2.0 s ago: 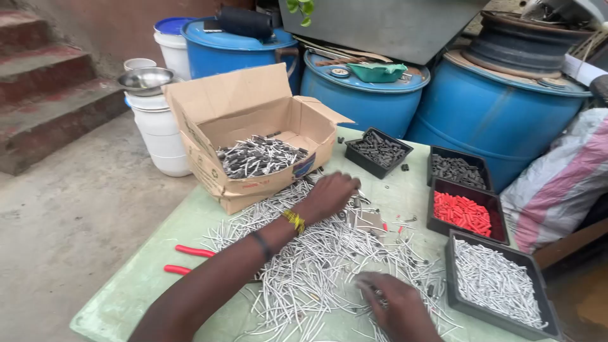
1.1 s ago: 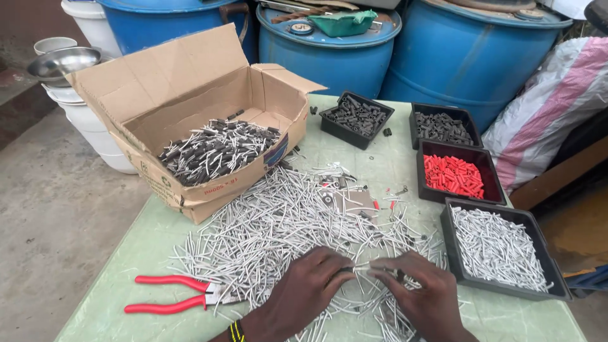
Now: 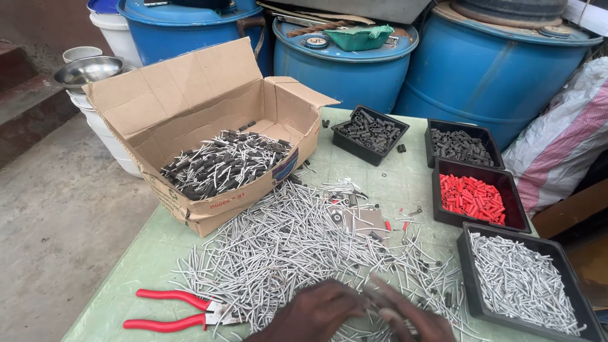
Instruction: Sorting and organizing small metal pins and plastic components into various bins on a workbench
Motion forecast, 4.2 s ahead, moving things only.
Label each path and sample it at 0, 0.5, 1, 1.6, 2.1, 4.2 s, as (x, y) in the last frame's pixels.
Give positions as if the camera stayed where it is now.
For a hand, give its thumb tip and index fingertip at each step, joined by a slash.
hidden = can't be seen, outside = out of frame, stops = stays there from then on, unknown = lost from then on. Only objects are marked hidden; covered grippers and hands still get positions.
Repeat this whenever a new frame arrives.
black sleeves with metal pins: (364, 304) (310, 237) hidden hidden hidden hidden
left hand: (353, 312)/(365, 304) (301, 245)/(316, 233) (250, 172)/(271, 116) (330, 196)/(336, 193) (328, 145)/(321, 121) (324, 138)/(320, 134)
right hand: (384, 311)/(375, 273) (363, 318)/(353, 307) (367, 322)/(359, 317) (368, 333)/(363, 331) (352, 321)/(352, 324) (353, 315)/(350, 316)

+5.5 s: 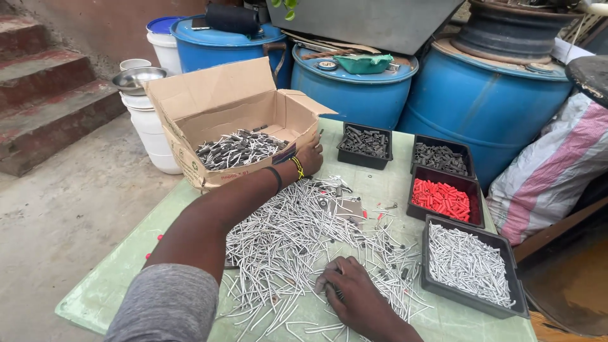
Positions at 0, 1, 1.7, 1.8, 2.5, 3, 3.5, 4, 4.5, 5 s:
black sleeves with metal pins: hidden hidden hidden hidden (326, 227) (327, 230) (329, 218) (329, 223) (330, 227) (332, 238)
left hand: (319, 164)/(311, 161) (314, 178)/(313, 180) (301, 186)/(310, 186) (302, 188)/(306, 188) (324, 231)/(327, 226) (319, 233)/(324, 227) (322, 225)/(330, 213) (314, 231)/(329, 213) (312, 229)/(331, 219) (322, 242)/(332, 232)
right hand: (325, 288)/(318, 292) (327, 293)/(319, 295) (317, 296)/(316, 286) (316, 296)/(314, 278) (341, 259)/(335, 245) (331, 263)/(329, 255) (348, 245)/(349, 237) (355, 245)/(354, 235) (353, 246)/(351, 237) (352, 248)/(348, 246)

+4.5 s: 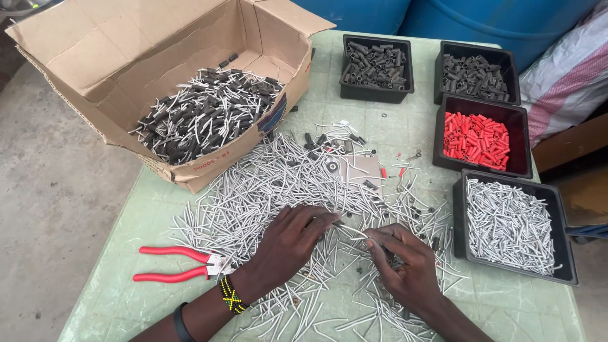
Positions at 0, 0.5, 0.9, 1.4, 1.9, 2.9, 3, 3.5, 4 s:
black sleeves with metal pins: (337, 223) (341, 234) (339, 231) (348, 246) (345, 241) (350, 244) (351, 246) (262, 135) hidden
small bunch of metal pins: (355, 232) (356, 238) (358, 238) (359, 249) (361, 242) (364, 249) (364, 251) hidden hidden
left hand: (315, 227)/(337, 216) (329, 240)/(340, 227) (327, 236)/(339, 231) (344, 250)/(349, 237) (342, 247)/(347, 234) (344, 247)/(349, 238) (344, 248)/(349, 239) (254, 143)/(256, 137) (313, 133)/(315, 127)
right hand: (368, 244)/(364, 233) (367, 245)/(362, 242) (374, 242)/(372, 228) (364, 250)/(362, 242) (373, 241)/(360, 231) (370, 248)/(358, 241) (369, 249)/(358, 242) (361, 255)/(348, 252) (342, 285)/(336, 279)

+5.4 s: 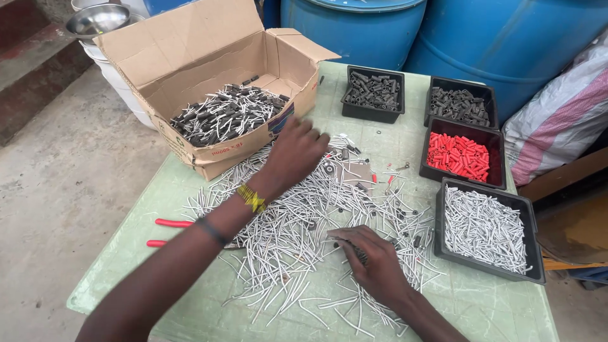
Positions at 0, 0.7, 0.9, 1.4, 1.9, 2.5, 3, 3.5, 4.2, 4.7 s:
black sleeves with metal pins: hidden (278, 190) (278, 189) (313, 213) (323, 215) (324, 222) (323, 220) (326, 232) stops
small bunch of metal pins: hidden hidden hidden (352, 211) (344, 221) (340, 225) (337, 223) (339, 231) (341, 229) (341, 238)
left hand: (324, 148)/(323, 141) (292, 188)/(292, 180) (290, 190)/(292, 183) (331, 219)/(329, 204) (333, 221)/(331, 209) (332, 230)/(333, 216) (330, 225)/(331, 216) (328, 233)/(336, 234) (332, 228)/(337, 226) (332, 240)/(336, 229)
right hand: (337, 245)/(329, 233) (302, 209)/(299, 202) (316, 204)/(312, 196) (360, 215)/(356, 209) (357, 227)/(352, 218) (348, 229)/(344, 224) (345, 235)/(342, 221) (344, 238)/(343, 231) (349, 236)/(346, 231) (351, 241)/(347, 241)

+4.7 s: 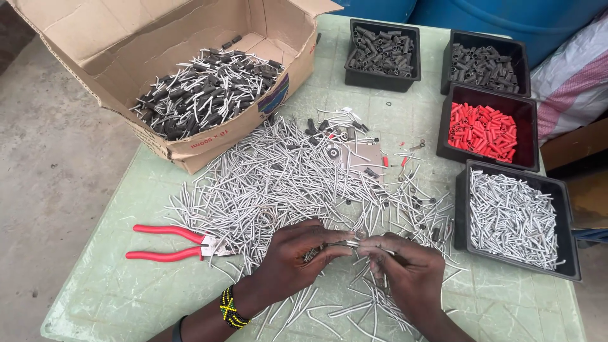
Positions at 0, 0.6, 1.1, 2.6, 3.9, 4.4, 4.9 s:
black sleeves with metal pins: (337, 243) (327, 237) (334, 240) (341, 249) (330, 230) (339, 234) (335, 230)
small bunch of metal pins: (355, 243) (366, 233) (361, 242) (355, 258) (356, 244) stops
left hand: (348, 253)/(353, 241) (335, 242)/(343, 238) (340, 245)/(350, 242) (344, 256)/(360, 256) (332, 236)/(352, 235) (344, 239)/(353, 247) (340, 233)/(350, 237)
right hand: (368, 247)/(362, 246) (378, 235)/(373, 233) (376, 239)/(368, 243) (357, 254)/(343, 255) (375, 247)/(372, 242) (366, 255)/(356, 248) (364, 254)/(358, 232)

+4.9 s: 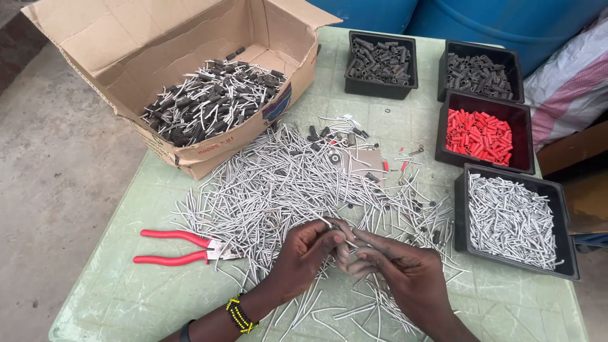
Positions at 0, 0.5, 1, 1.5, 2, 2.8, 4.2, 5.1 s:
black sleeves with metal pins: (337, 231) (337, 225) (331, 220) (342, 229) (345, 233) (344, 236) hidden hidden
small bunch of metal pins: (353, 246) (365, 243) (378, 240) (392, 237) (401, 260) (393, 263) hidden hidden
left hand: (342, 233)/(351, 238) (336, 224)/(347, 232) (324, 215)/(339, 218) (338, 224)/(352, 230) (344, 231)/(355, 234) (344, 233)/(357, 237) (315, 127)/(324, 129) (320, 190)/(312, 180)
right hand: (365, 255)/(359, 234) (375, 247)/(368, 223) (388, 239)/(373, 211) (372, 239)/(366, 233) (370, 242)/(358, 243) (361, 256)/(358, 248) (358, 297)/(352, 290) (339, 207)/(337, 198)

